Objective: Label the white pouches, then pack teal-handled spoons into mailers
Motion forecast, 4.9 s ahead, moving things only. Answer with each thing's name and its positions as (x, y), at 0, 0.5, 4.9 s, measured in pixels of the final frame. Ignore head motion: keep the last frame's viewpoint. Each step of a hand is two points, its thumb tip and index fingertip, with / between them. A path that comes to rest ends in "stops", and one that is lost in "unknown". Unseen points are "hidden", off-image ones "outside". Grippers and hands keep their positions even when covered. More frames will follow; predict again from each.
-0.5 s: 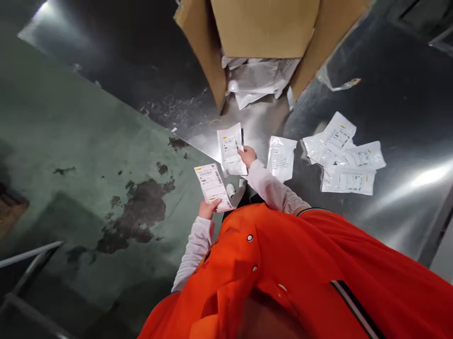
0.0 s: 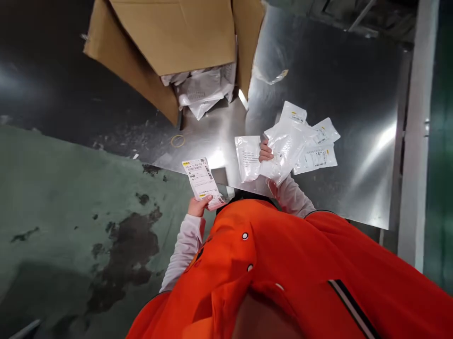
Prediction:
stack of shipping labels: (203, 183) (220, 170) (195, 138)
white pouch: (253, 151) (330, 137) hidden
left hand: (213, 196)/(209, 193) (230, 186)/(225, 182) (199, 155)/(196, 152)

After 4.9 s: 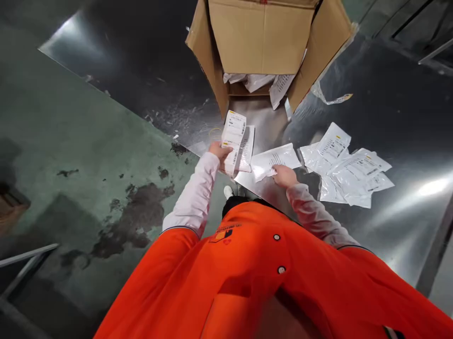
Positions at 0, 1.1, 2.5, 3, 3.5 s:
stack of shipping labels: (233, 135) (244, 175) (217, 177) (233, 166) (269, 180)
white pouch: (244, 150) (238, 145) (240, 144) (319, 146) (343, 145)
white pouch: (275, 161) (270, 153) stops
left hand: (231, 151)/(230, 148) (245, 168)/(241, 171) (223, 190)/(220, 190) (239, 180)/(234, 179) (273, 172)/(265, 171)
right hand: (270, 172)/(269, 168) (244, 166)/(245, 165) (235, 152)/(248, 140) (312, 150)/(314, 154) (264, 177)/(264, 173)

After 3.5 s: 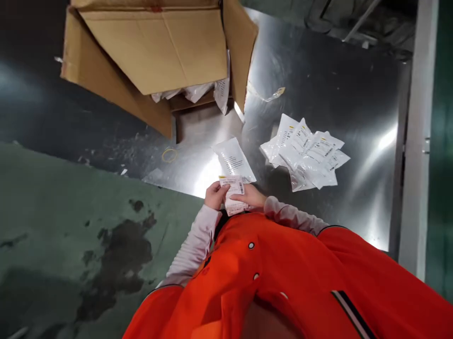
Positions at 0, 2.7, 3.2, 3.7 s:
stack of shipping labels: (234, 194) (192, 177) (188, 191) (213, 193)
white pouch: hidden (221, 139) (219, 167) (204, 169)
left hand: (234, 187)/(230, 185) (201, 190)/(200, 189) (199, 204)/(199, 202) unknown
right hand: (228, 193)/(229, 186) (217, 141)/(222, 144) (219, 172)/(214, 162) (213, 203)/(211, 193)

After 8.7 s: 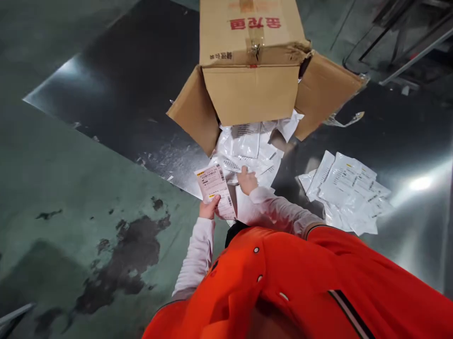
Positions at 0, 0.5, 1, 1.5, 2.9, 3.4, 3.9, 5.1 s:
stack of shipping labels: (215, 191) (227, 189) (239, 195) (228, 204) (256, 214) (236, 223) (236, 214) (231, 183)
white pouch: (246, 140) (246, 140) (246, 140) (259, 177) (258, 174) (261, 175) (349, 169) (349, 173)
left hand: (221, 191)/(218, 191) (229, 190)/(226, 190) (235, 173)/(234, 173) (234, 210)/(235, 209) (260, 220)/(255, 221) (247, 237)/(240, 235) (243, 231)/(239, 226) (229, 192)/(225, 192)
right hand: (243, 174)/(240, 174) (307, 171)/(309, 165) (285, 154)/(287, 156) (262, 191)/(269, 183) (257, 158)/(261, 151) (263, 173)/(268, 170) (349, 164)/(350, 161) (239, 213)/(233, 211)

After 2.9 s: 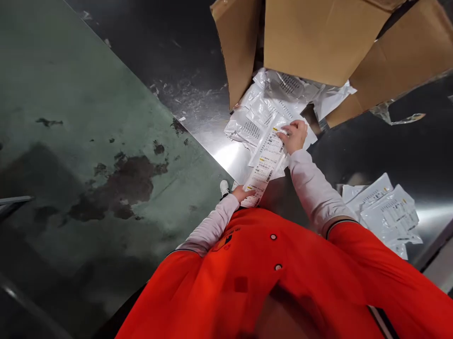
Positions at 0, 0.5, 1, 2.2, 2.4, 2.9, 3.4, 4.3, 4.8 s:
stack of shipping labels: (256, 185) (234, 186) (238, 177) (243, 145) (211, 152) (231, 185) (240, 182) (269, 204) (269, 204)
white pouch: (273, 147) (274, 151) (367, 172) (362, 178) stops
white pouch: hidden hidden hidden (244, 166) (242, 160) (241, 146) (237, 148) stops
white pouch: hidden hidden hidden hidden hidden hidden (269, 154) (266, 169) (266, 169)
white pouch: hidden hidden hidden (231, 193) (228, 192) hidden hidden (243, 178) (243, 178)
left hand: (258, 192)/(252, 191) (241, 201)/(234, 198) (240, 194)/(237, 190) (238, 154)/(233, 153) (207, 168)/(204, 169) (231, 191)/(224, 191) (245, 181)/(240, 178) (268, 200)/(264, 207) (276, 218)/(270, 210)
right hand: (279, 129)/(285, 124) (278, 147)/(283, 147) (374, 165)/(374, 164) (240, 179)/(234, 175) (244, 177)/(239, 173) (242, 177)/(239, 167) (280, 168)/(274, 170) (273, 198)/(270, 196) (273, 157)/(276, 156)

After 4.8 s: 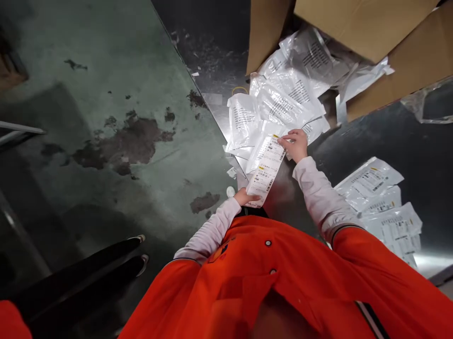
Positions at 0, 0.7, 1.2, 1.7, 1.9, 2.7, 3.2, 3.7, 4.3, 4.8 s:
stack of shipping labels: (260, 184) (229, 195) (241, 181) (255, 171) (251, 164) (254, 181) (234, 188) (256, 167) (248, 164) (242, 166)
white pouch: (243, 120) (243, 120) (243, 120) (243, 120) (243, 120) (243, 120) (250, 118) (381, 189) stops
white pouch: (266, 146) (270, 153) (374, 175) (369, 170) stops
left hand: (263, 198)/(260, 191) (233, 211)/(230, 204) (245, 200)/(242, 191) (258, 167)/(252, 166) (254, 158)/(248, 165) (258, 193)/(255, 193) (241, 193)/(240, 190) (254, 191)/(253, 180) (252, 158)/(247, 162) (246, 174)/(243, 172)
right hand: (279, 136)/(282, 136) (269, 160)/(273, 160) (334, 177)/(337, 178) (253, 174)/(255, 168) (253, 157)/(254, 156) (224, 123)/(226, 108) (258, 112)/(260, 114) (305, 177)/(309, 170) (248, 154)/(251, 154) (253, 117)/(257, 116)

